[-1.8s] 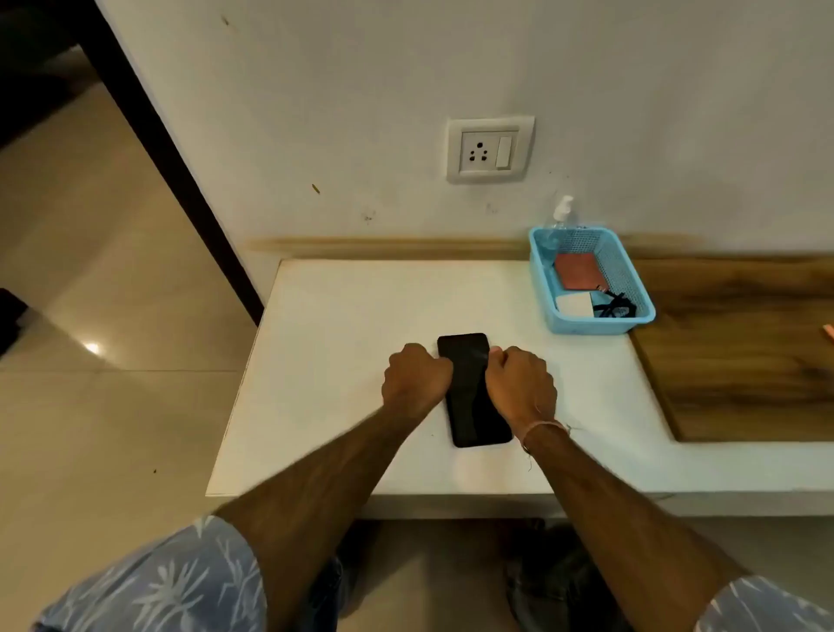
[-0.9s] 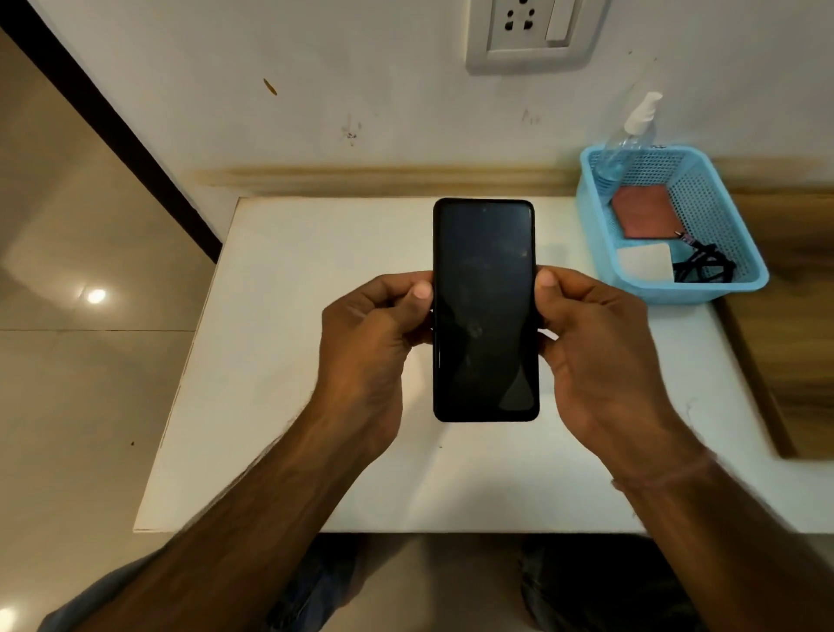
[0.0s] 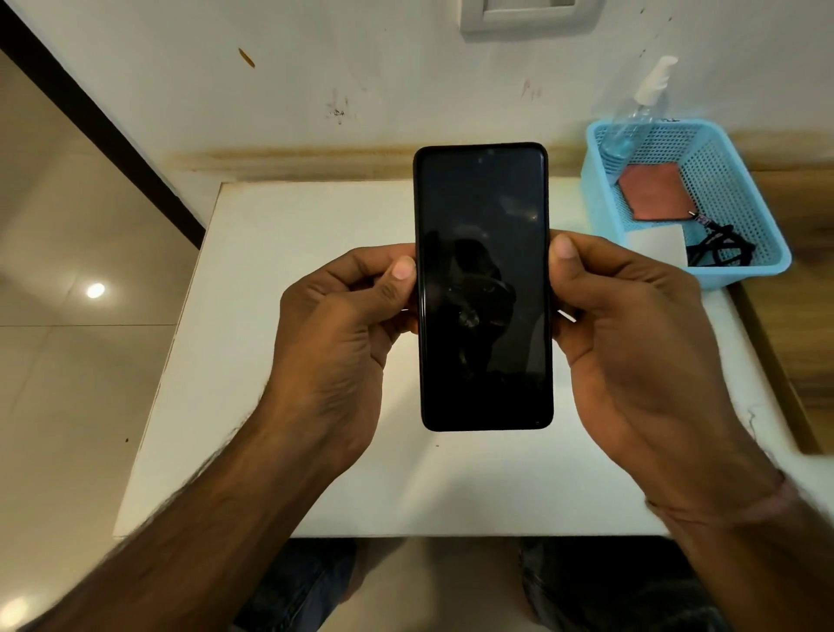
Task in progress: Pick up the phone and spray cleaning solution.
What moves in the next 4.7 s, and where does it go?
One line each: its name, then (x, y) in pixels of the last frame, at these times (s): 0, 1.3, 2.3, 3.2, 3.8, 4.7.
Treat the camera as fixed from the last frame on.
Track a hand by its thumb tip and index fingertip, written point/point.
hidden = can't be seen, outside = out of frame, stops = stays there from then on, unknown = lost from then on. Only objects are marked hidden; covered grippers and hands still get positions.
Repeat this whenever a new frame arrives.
black smartphone: (483, 287) (471, 305) (450, 287) (431, 279) (445, 285) (449, 282)
clear spray bottle: (635, 119) (635, 119) (624, 155) (486, 311) (518, 295) (549, 294)
left hand: (407, 275)/(428, 269) (418, 283)/(461, 279) (399, 269)/(441, 260) (402, 274)/(452, 285) (401, 264)/(453, 281) (389, 264)/(440, 264)
right hand: (552, 245)/(528, 243) (616, 183)/(622, 179) (611, 138)/(608, 108) (436, 297)/(459, 239) (486, 263)/(480, 226) (488, 278)/(558, 121)

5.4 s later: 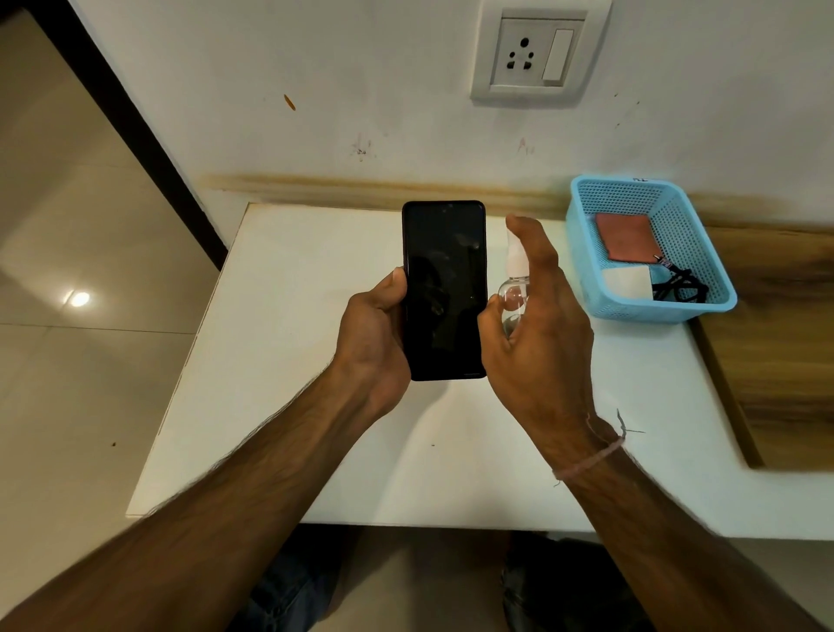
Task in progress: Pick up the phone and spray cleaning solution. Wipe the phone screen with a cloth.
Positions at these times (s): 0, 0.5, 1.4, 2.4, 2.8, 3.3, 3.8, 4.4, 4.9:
black smartphone: (446, 291) (434, 281) stops
clear spray bottle: (515, 300) (519, 336) (522, 339) (534, 225) stops
orange-red cleaning cloth: (629, 238) (629, 238) (629, 238) (629, 238) (629, 238) (625, 220) (630, 204) (466, 313) (455, 317)
left hand: (398, 279)/(436, 276) (387, 271)/(424, 265) (386, 269)/(424, 264) (396, 269)/(432, 261) (395, 267)/(429, 257) (396, 266)/(429, 256) (393, 266)/(426, 255) (391, 265)/(426, 266) (395, 274)/(424, 277)
right hand: (491, 294)/(520, 220) (481, 338)/(520, 261) (483, 337)/(532, 256) (497, 233)/(542, 207) (658, 185)/(665, 178) (621, 221)/(637, 242) (675, 209)/(659, 193) (498, 295)/(540, 274) (485, 306)/(495, 289)

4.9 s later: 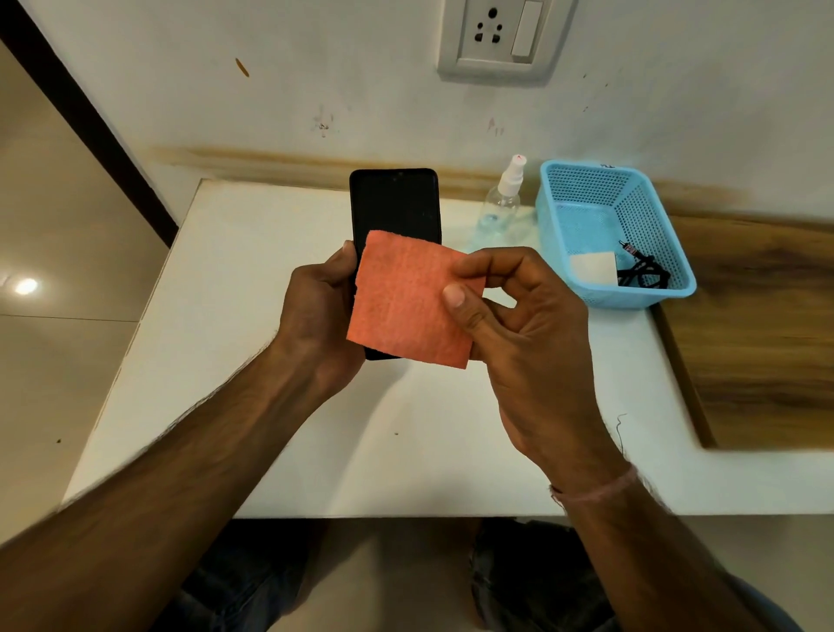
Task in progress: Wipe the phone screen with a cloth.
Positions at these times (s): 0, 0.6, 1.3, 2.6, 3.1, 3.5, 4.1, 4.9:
black smartphone: (396, 258) (399, 266) (414, 270) (394, 278) (396, 281) (393, 284) (379, 270) (385, 273)
orange-red cleaning cloth: (413, 298) (464, 287) (396, 312) (402, 356) (392, 326) (413, 193) (391, 338) (376, 335)
left hand: (356, 256)/(386, 259) (358, 251)/(397, 245) (372, 242)/(435, 256) (346, 238)/(430, 258) (346, 240)/(432, 265) (337, 230)/(421, 249) (317, 223)/(409, 244) (333, 221)/(422, 249)
right hand: (446, 287)/(457, 269) (483, 268)/(496, 248) (393, 364)/(379, 301) (401, 391)/(395, 321) (374, 393)/(377, 320) (387, 235)/(399, 180) (365, 390)/(380, 321) (350, 390)/(360, 310)

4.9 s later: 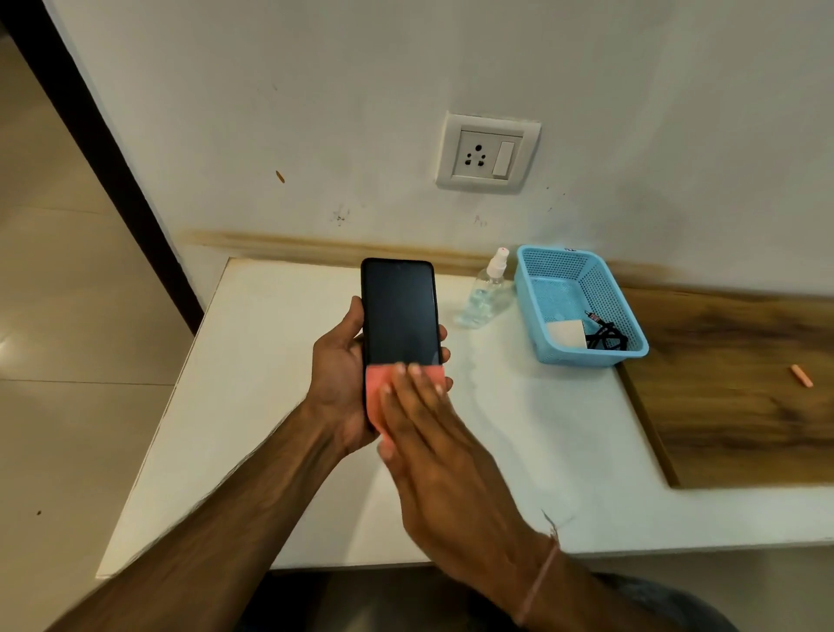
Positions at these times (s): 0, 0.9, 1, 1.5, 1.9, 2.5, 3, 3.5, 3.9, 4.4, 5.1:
black smartphone: (403, 341) (410, 349) (410, 350) (411, 349) (415, 353) (418, 354) (419, 358) (413, 351) (411, 353) (415, 354) (419, 359)
orange-red cleaning cloth: (404, 394) (423, 270) (390, 310) (424, 269) (451, 290) (405, 306) (393, 317) (399, 313) (389, 319) (441, 289) (410, 309)
left hand: (362, 301)/(431, 322) (381, 308)/(434, 323) (375, 310)/(433, 324) (380, 307)/(430, 322) (387, 309)/(435, 333) (384, 312)/(432, 325) (384, 319)/(431, 324) (384, 313)/(432, 325) (376, 309)/(431, 322) (383, 310)/(430, 327) (389, 317)/(434, 332)
right hand: (384, 440)/(390, 374) (388, 314)/(393, 262) (372, 354)/(368, 304) (386, 313)/(391, 262) (417, 316)/(428, 270) (497, 350)/(503, 306) (524, 370)/(522, 324) (386, 359)/(378, 321) (376, 370)/(360, 338) (436, 320)/(428, 279) (399, 343)/(388, 301)

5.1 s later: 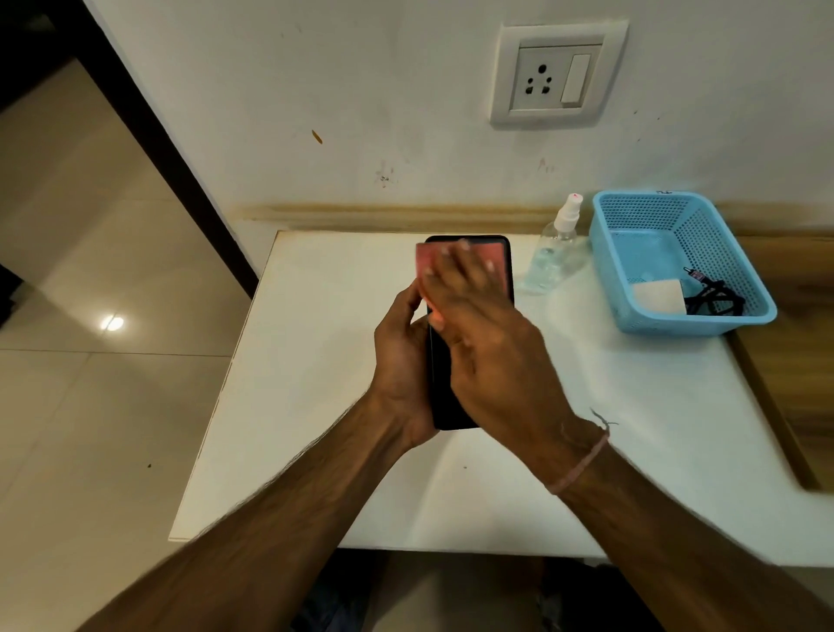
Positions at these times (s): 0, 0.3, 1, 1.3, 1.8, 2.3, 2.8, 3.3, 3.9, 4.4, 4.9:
black smartphone: (472, 332) (469, 327) (441, 318) (434, 314) (442, 318) (441, 314) (444, 318) (441, 314) (446, 316) (451, 321) (439, 312)
orange-red cleaning cloth: (459, 274) (491, 255) (452, 343) (479, 336) (429, 379) (483, 343) (428, 384) (479, 339) (473, 353) (443, 353) (475, 344)
left hand: (435, 285)/(489, 300) (432, 278)/(482, 304) (402, 269)/(475, 294) (396, 266)/(472, 288) (406, 271)/(479, 293) (404, 268)/(477, 288) (408, 269)/(481, 293) (401, 264)/(480, 286) (405, 268)/(483, 291) (414, 271)/(488, 298) (401, 264)/(477, 286)
right hand: (447, 314)/(433, 266) (478, 294)/(472, 249) (436, 378)/(431, 353) (477, 350)/(472, 334) (438, 408)/(438, 398) (477, 363)/(484, 362) (440, 408)/(444, 406) (470, 361)/(474, 359) (470, 368)/(475, 372) (440, 393)/(438, 386) (476, 359)/(475, 357)

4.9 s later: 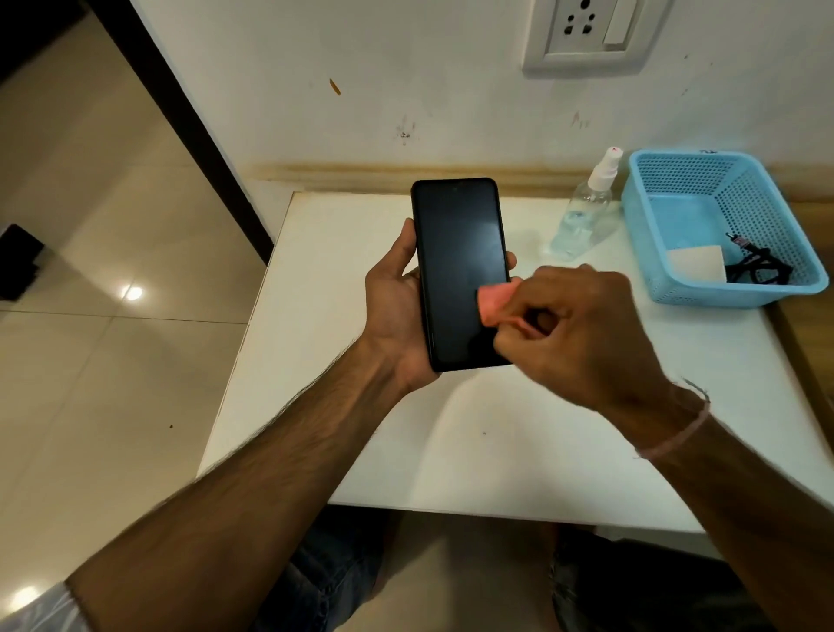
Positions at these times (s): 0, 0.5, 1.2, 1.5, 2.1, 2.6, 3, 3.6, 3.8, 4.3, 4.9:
black smartphone: (463, 274) (464, 275) (455, 270) (456, 269) (478, 275) (481, 273) (487, 278) (494, 282) (491, 282) (504, 291) (494, 288)
orange-red cleaning cloth: (502, 306) (487, 293) (491, 326) (491, 339) (482, 196) (501, 316) (489, 188) (508, 199) (498, 232) (472, 228) (484, 249)
left hand: (425, 221)/(504, 247) (429, 221)/(507, 250) (413, 220)/(497, 241) (411, 221)/(493, 240) (428, 227)/(497, 238) (430, 223)/(503, 240) (435, 223)/(505, 235) (442, 226)/(510, 242) (438, 225)/(510, 243) (469, 228)/(537, 245) (448, 231)/(525, 246)
right hand: (502, 322)/(501, 320) (468, 335)/(464, 325) (471, 319)/(499, 285) (481, 317)/(517, 295) (486, 178)/(515, 158) (517, 293)/(559, 235) (505, 154)/(528, 106) (527, 163)/(555, 113) (520, 202)/(540, 150) (488, 190)/(521, 128) (497, 256)/(516, 193)

